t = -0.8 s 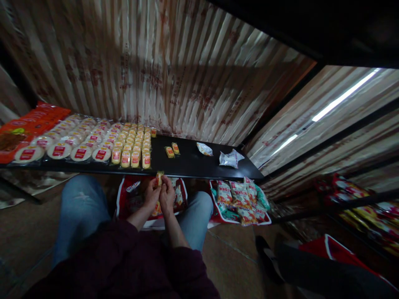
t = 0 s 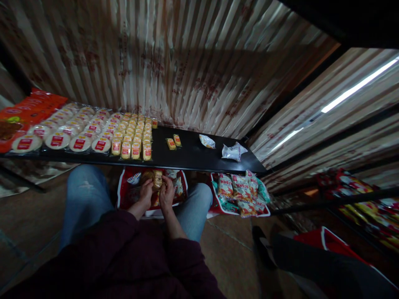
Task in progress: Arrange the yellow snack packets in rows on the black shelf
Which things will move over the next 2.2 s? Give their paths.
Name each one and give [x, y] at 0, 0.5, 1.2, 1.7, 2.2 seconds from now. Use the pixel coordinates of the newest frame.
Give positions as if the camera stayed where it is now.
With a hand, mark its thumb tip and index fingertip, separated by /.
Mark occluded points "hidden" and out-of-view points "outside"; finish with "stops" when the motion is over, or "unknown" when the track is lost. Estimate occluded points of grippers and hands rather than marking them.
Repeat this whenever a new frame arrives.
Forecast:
yellow snack packet with red label: [158, 179] [156, 181] [162, 175] [164, 172] [164, 160]
left hand: [155, 183]/[155, 179] [154, 187]/[154, 180] [162, 182]/[162, 178] [159, 176]/[163, 172] [162, 166]/[162, 161]
right hand: [165, 185]/[162, 177] [164, 183]/[162, 177] [169, 182]/[167, 177] [165, 177]/[167, 172] [167, 163]/[166, 160]

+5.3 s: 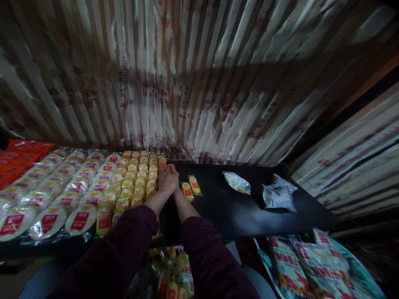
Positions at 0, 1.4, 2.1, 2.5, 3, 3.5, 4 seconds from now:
yellow snack packet with red label: [187, 192] hidden hidden hidden [172, 226] [169, 239] [171, 247]
yellow snack packet with red label: [195, 185] [197, 189] hidden hidden hidden hidden [191, 229]

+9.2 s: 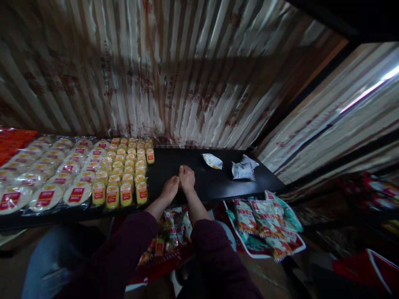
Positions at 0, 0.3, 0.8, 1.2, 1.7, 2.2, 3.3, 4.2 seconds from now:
yellow snack packet with red label: hidden [179, 184] [171, 197] [164, 209] [165, 213] [162, 216] [165, 208] [166, 197]
right hand: [181, 167]/[179, 167] [179, 181]/[175, 180] [172, 193]/[168, 189] [168, 203]/[163, 197] [172, 207]/[169, 199] [170, 210]/[168, 200] [166, 212]/[167, 207] [168, 203]/[168, 196]

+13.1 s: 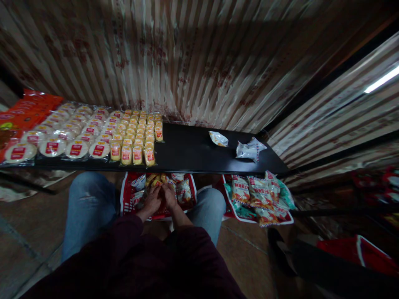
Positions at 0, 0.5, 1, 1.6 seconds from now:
right hand: [163, 186]/[162, 185] [163, 187]/[164, 188] [166, 184]/[166, 188] [175, 182]/[166, 188]

